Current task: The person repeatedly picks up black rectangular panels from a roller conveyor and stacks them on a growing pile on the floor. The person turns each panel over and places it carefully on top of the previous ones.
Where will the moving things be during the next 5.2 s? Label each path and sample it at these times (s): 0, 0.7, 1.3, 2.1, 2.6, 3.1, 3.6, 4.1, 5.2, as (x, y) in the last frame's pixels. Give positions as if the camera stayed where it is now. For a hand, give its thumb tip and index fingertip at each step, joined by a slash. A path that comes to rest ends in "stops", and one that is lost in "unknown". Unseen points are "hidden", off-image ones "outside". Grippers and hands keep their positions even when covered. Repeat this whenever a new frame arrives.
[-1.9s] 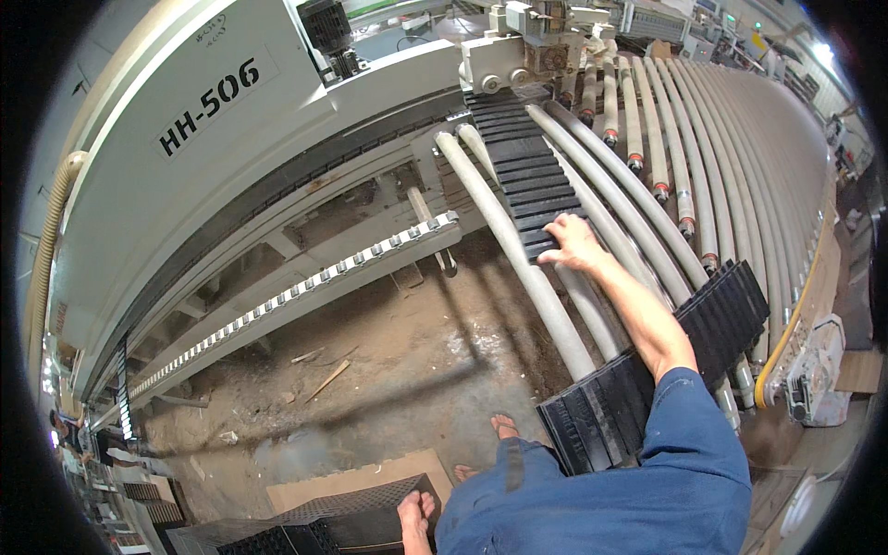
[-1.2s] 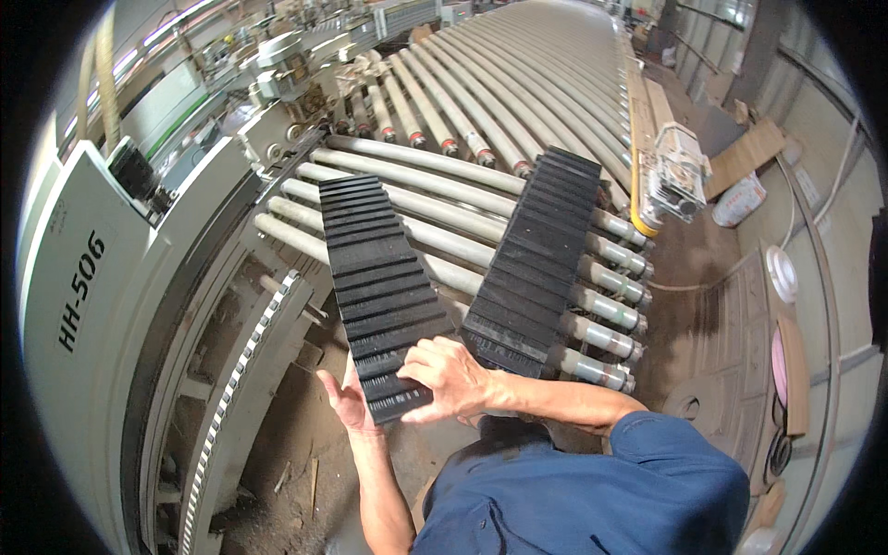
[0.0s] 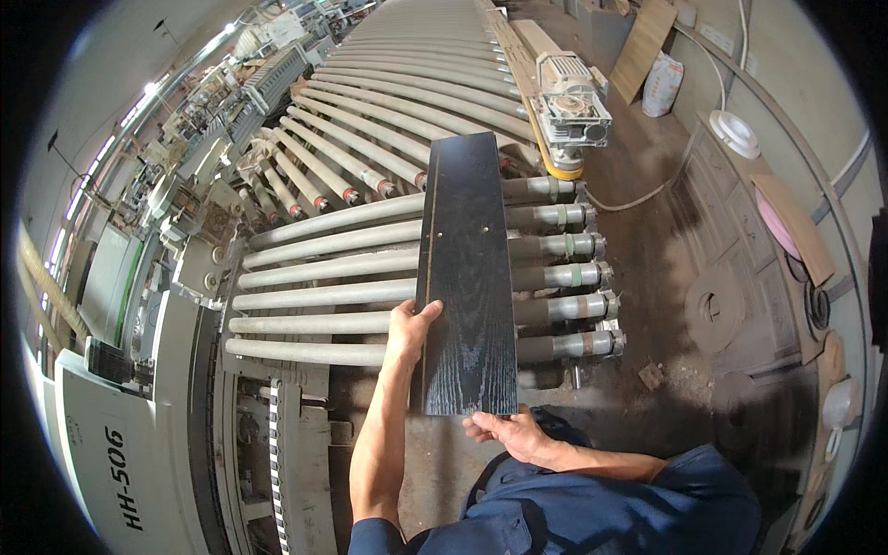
black grooved wood panel: (468, 271) (473, 267) (473, 376) (457, 345) (469, 306) (474, 332) (468, 313) (467, 311) (531, 506)
stack of black grooved panels: hidden hidden hidden (400, 327) (433, 278) (438, 316) (437, 304) (436, 304) (496, 513)
left hand: (440, 302)/(438, 304) (465, 385)/(454, 374) (434, 519)/(429, 503) (385, 497)/(364, 481) (389, 464)/(369, 451) (384, 437)/(333, 436) (385, 424)/(342, 430) (389, 430)/(334, 426) outside
right hand: (481, 416)/(471, 417) (532, 343)/(526, 345) (489, 219)/(498, 194) (470, 171)/(467, 180) (517, 153)/(492, 152) (529, 122)/(512, 136) (528, 112)/(509, 128) (526, 110)/(507, 126) (339, 381)/(346, 369)

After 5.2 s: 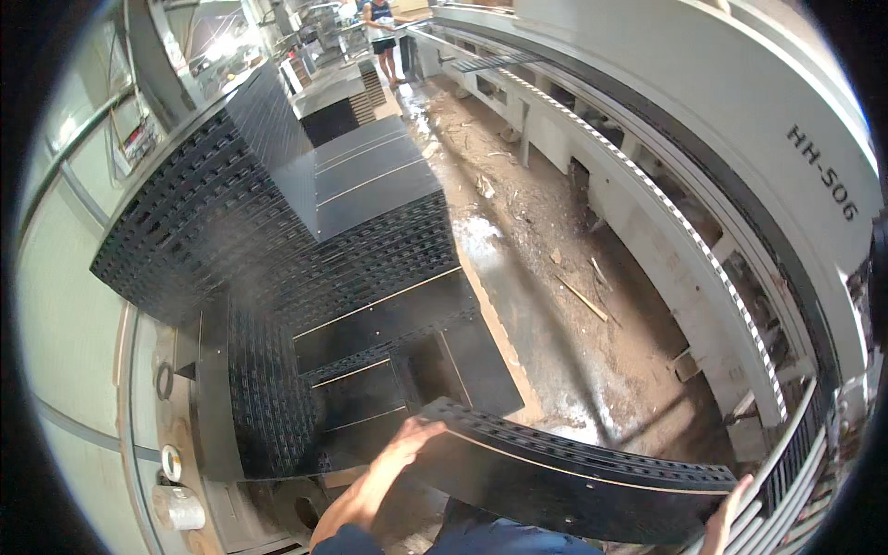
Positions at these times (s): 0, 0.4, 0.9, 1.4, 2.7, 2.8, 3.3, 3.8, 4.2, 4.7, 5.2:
black grooved wood panel: (562, 493) (418, 362) (403, 334) (370, 313) (348, 316) (346, 317) (365, 309) (376, 303) stops
left hand: (446, 426)/(448, 418) (335, 381)/(342, 389) (312, 354)/(313, 375) (367, 391)/(378, 397) (333, 341)/(342, 342) (333, 341)/(342, 342) (375, 415)/(386, 413) (424, 541)/(428, 541) (456, 500)/(465, 493) (469, 508)/(466, 504) (478, 475)/(485, 472)
right hand: (752, 480)/(743, 478) (595, 295)/(593, 317) (498, 263)/(507, 278) (503, 264)/(510, 279) (482, 248)/(476, 269) (482, 249)/(479, 268) (515, 290)/(495, 289) (509, 388)/(503, 400) (546, 447)/(544, 455) (521, 484)/(518, 486) (527, 485)/(525, 485)

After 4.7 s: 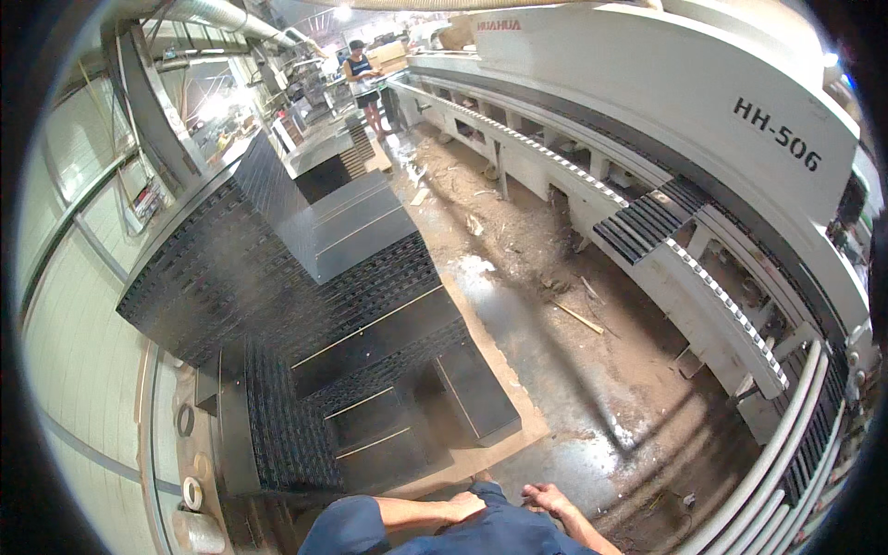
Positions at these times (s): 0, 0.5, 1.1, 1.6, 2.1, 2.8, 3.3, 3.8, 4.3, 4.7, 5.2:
black grooved wood panel: (652, 219) (652, 219) (652, 219) (652, 219) (652, 219) (652, 219) (652, 219) (652, 219) (652, 219) (818, 431) (764, 467)
black smartphone: hidden (485, 478) (551, 409) (585, 476) (632, 490) (632, 455) (595, 400) hidden hidden hidden hidden
left hand: (477, 515)/(475, 512) (478, 475)/(484, 473) (506, 420)/(505, 422) (532, 478)/(535, 474) (581, 498)/(586, 494) (636, 431)/(627, 458) (585, 390)/(576, 395) (605, 432)/(598, 423) (623, 416)/(615, 415) (746, 443)/(741, 441) (733, 472)/(723, 462)
right hand: (525, 488)/(524, 492) (529, 485)/(528, 487) (596, 429)/(586, 422) (638, 499)/(616, 490) (681, 507)/(663, 494) (659, 469)/(642, 467) (615, 421)/(607, 422) (627, 422)/(624, 422) (762, 470)/(772, 469) (772, 483)/(782, 482) (735, 527)/(735, 531)

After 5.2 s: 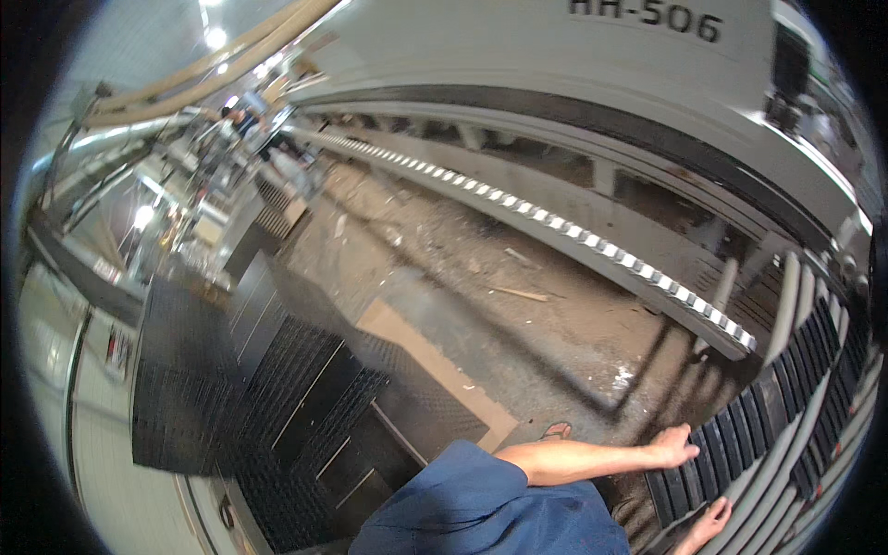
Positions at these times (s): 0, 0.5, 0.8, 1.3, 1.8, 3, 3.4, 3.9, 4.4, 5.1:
black grooved wood panel: (742, 423) (727, 381) (740, 504) outside outside outside hidden hidden hidden hidden
black grooved wood panel: (832, 413) (832, 413) (832, 413) (832, 413) (841, 403) (738, 539) outside stops
left hand: (691, 449)/(680, 435) (635, 453)/(627, 431) (649, 480)/(652, 462) (677, 530)/(688, 507) (670, 500)/(688, 483) (703, 506)/(697, 501) (699, 532)/(708, 511) (636, 509)/(683, 522) (638, 509)/(675, 520) (635, 516)/(668, 523)
right hand: (723, 495)/(729, 493) (715, 439)/(727, 436) (701, 527)/(711, 526) outside (789, 465)/(800, 459) outside (618, 539)/(620, 530) (593, 546)/outside (597, 552)/outside outside

